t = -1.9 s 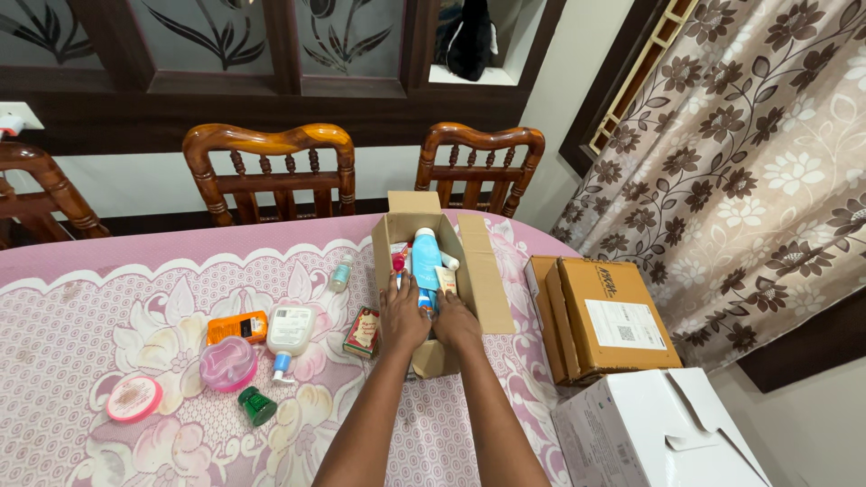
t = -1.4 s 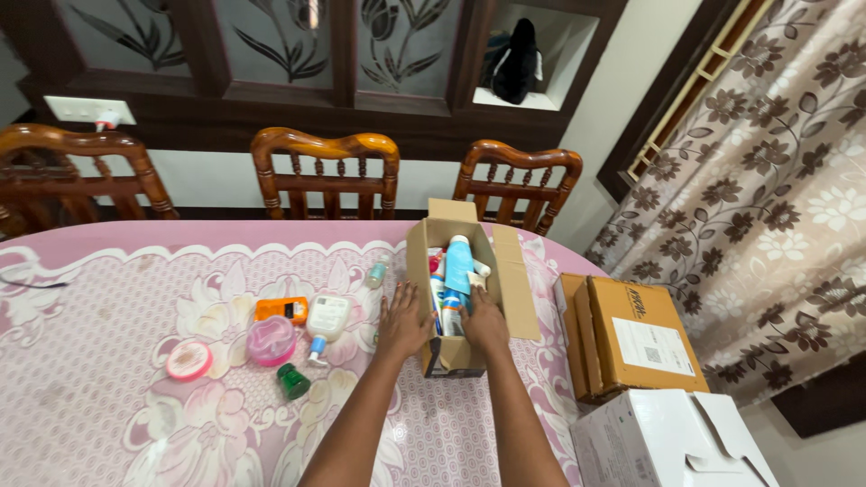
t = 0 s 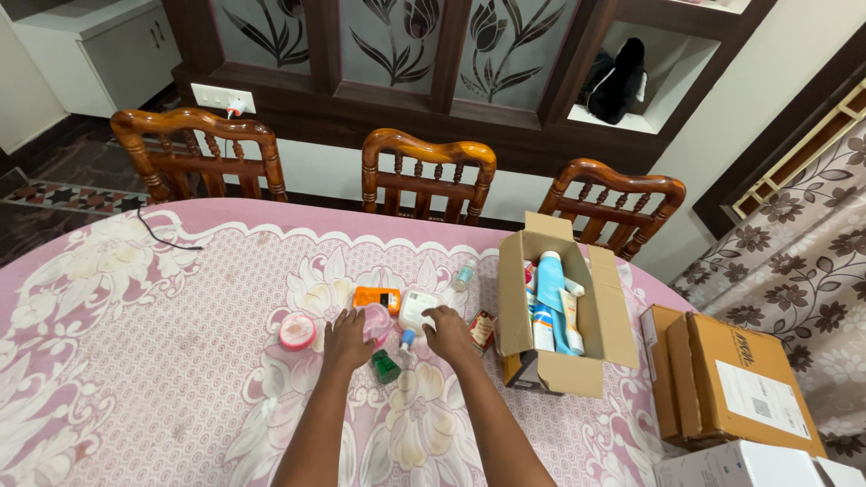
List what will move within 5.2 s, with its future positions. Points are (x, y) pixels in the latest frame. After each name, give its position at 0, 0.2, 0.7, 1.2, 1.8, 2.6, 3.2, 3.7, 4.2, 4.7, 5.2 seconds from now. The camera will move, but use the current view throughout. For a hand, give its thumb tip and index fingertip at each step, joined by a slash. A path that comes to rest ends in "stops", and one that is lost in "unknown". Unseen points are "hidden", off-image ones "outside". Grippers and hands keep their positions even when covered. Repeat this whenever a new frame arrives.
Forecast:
orange packet: (377, 299) (377, 299) (377, 299) (377, 299) (377, 299) (372, 293) (375, 289) (399, 286) (440, 305) (530, 317) (565, 332)
left hand: (372, 343)/(361, 309) (370, 341)/(363, 310) (368, 341)/(369, 315) (364, 335)/(368, 315) (372, 327)/(366, 321) (377, 328)/(358, 294) (379, 329)/(354, 290) (377, 330)/(364, 286) (429, 299)/(410, 286) (513, 315)/(501, 296) (545, 345)/(549, 301)
right hand: (425, 327)/(424, 315) (417, 334)/(417, 322) (405, 338)/(402, 325) (387, 333)/(382, 307) (393, 312)/(387, 297) (387, 306)/(385, 281) (388, 303)/(386, 276) (418, 299)/(412, 273) (456, 321)/(454, 288) (544, 344)/(549, 300) (573, 357)/(579, 321)

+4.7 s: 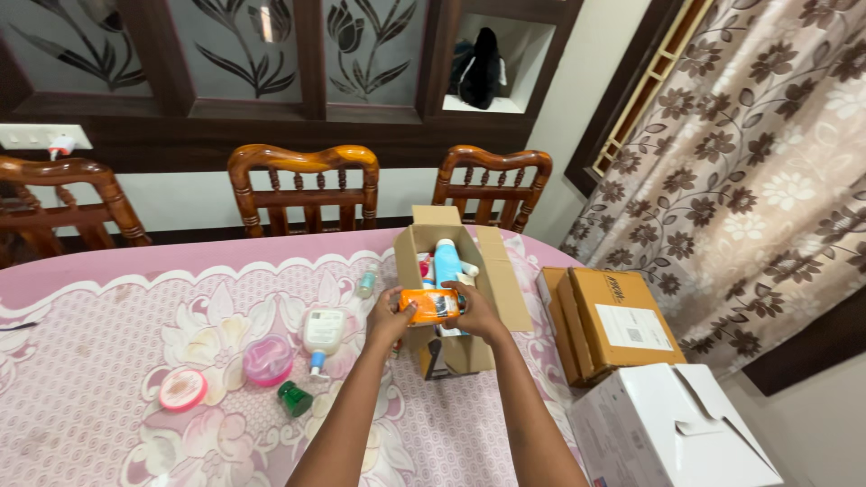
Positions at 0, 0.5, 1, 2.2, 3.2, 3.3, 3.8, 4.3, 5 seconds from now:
orange packet: (429, 306) (463, 311) (456, 315) (455, 320) stops
left hand: (414, 308)/(400, 292) (448, 329)/(443, 286) (438, 322)/(442, 303) (443, 322)/(451, 316) (434, 328)/(452, 307) (430, 326)/(448, 300) (398, 329)/(390, 297) (357, 348)/(346, 318) (348, 359)/(334, 327)
right hand: (445, 328)/(442, 285) (476, 333)/(475, 297) (472, 328)/(471, 301) (477, 334)/(465, 323) (478, 327)/(467, 314) (479, 326)/(468, 312) (433, 315)/(423, 298) (368, 342)/(357, 320) (369, 348)/(384, 324)

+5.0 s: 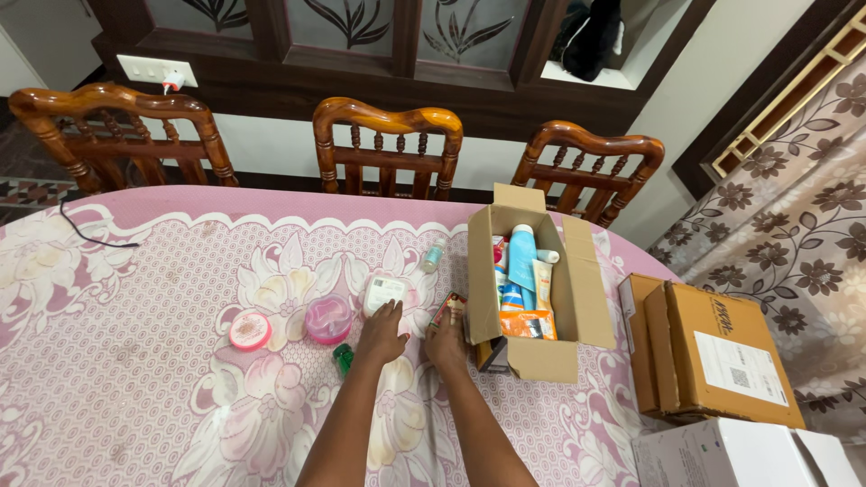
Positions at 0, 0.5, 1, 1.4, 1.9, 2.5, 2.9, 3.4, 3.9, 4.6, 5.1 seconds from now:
small red and cream carton: (448, 314) (449, 313) (410, 329) (401, 319) (463, 286) (545, 286) (540, 283) (532, 291) (533, 291) (529, 292) (536, 290)
left hand: (407, 337)/(398, 301) (405, 337)/(397, 304) (396, 324)/(387, 299) (387, 302)/(381, 320) (441, 275)/(440, 276) (529, 304)/(524, 252) (514, 290)/(522, 258) (516, 294)/(520, 268) (523, 292)/(522, 274) (518, 288)/(520, 278) (507, 290)/(501, 259)
right hand: (430, 329)/(448, 307) (427, 333)/(433, 312) (396, 336)/(423, 310) (408, 340)/(407, 300) (474, 305)/(487, 265) (556, 311)/(570, 271) (548, 304)/(560, 266) (550, 301)/(553, 273) (543, 295)/(546, 279) (538, 299)/(543, 280) (548, 292)/(550, 281)

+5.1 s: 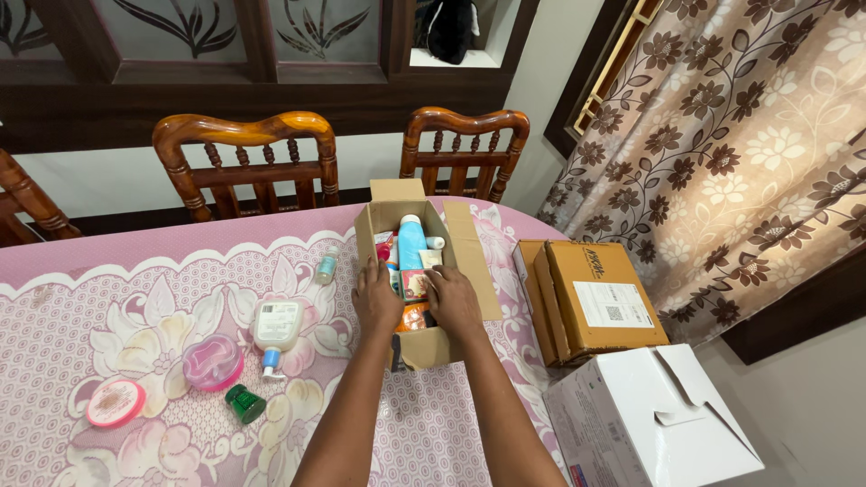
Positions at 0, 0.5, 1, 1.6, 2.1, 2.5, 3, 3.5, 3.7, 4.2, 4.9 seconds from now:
open cardboard box: (419, 275) (418, 277) (414, 284) (408, 288) (409, 299) (420, 308) (413, 304) stops
small red and cream carton: (417, 284) (443, 295) stops
left hand: (393, 290)/(380, 260) (400, 297)/(381, 275) (379, 291)/(387, 279) (406, 321)/(395, 315) (400, 334)/(401, 329) (372, 329)/(374, 320) (267, 346)/(268, 330) (179, 404)/(175, 382) (175, 417)/(164, 389) (200, 404)/(169, 368) (208, 398)/(175, 364)
right hand: (427, 284)/(428, 272) (416, 304)/(430, 319) (411, 306)/(423, 309) (446, 319)/(441, 312) (454, 330)/(448, 326) (432, 338)/(429, 323) (315, 363)/(300, 342) (236, 395)/(226, 385) (229, 397)/(211, 378) (228, 388)/(214, 340) (230, 390)/(228, 335)

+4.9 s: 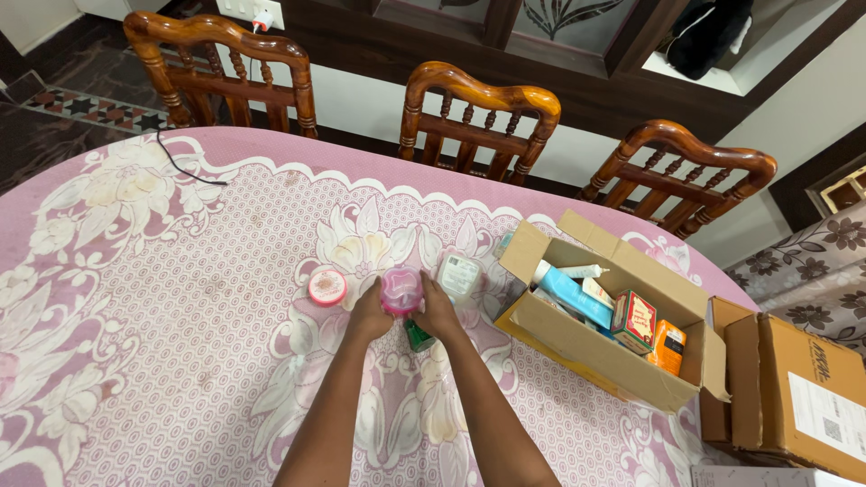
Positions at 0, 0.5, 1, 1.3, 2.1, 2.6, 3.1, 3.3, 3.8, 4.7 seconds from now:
pink container with translucent lid: (401, 291) (405, 264) (527, 250) (564, 273) (558, 285) (559, 287) (557, 282) (560, 281) (562, 288) (557, 292)
light blue tube with white cap: (574, 295) (574, 295) (574, 295) (574, 295) (574, 295) (581, 305) (587, 298) (589, 291) (590, 277) (581, 273)
left hand: (391, 314)/(376, 275) (401, 263)/(383, 250) (526, 258)/(508, 237) (569, 283)/(555, 249) (571, 318)/(567, 259) (571, 317)/(566, 262) (569, 307)/(560, 258) (568, 303)/(564, 254) (572, 302)/(570, 271) (579, 310)/(569, 273)
right hand: (410, 316)/(424, 270) (416, 292)/(430, 246) (542, 272)/(568, 237) (587, 290)/(605, 267) (589, 308)/(591, 284) (581, 321)/(582, 301) (599, 308)/(595, 297) (606, 308)/(602, 294) (615, 301)/(617, 281) (608, 301)/(600, 282)

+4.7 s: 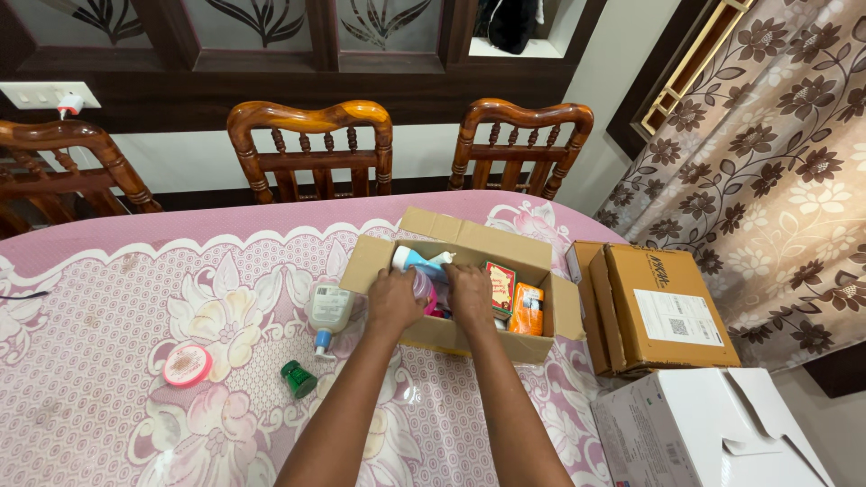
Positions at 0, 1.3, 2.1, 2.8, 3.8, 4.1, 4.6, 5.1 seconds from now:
pink container with translucent lid: (419, 289) (417, 290) (417, 290) (420, 289) (432, 296) stops
light blue tube with white cap: (425, 265) (427, 265) (427, 265) (427, 262) (426, 247) (433, 259) (448, 262) (447, 271)
left hand: (429, 301)/(411, 269) (402, 299)/(401, 285) (404, 300)/(402, 280) (418, 292)/(418, 272) (412, 282)/(414, 284) (413, 285)/(418, 288) (417, 286)/(421, 285) (424, 298)/(413, 272)
right hand: (456, 283)/(444, 268) (426, 284)/(438, 283) (422, 291)/(435, 285) (450, 278)/(445, 265) (447, 264)/(450, 253) (457, 270)/(451, 265) (476, 275)/(474, 263) (462, 273)/(465, 265)

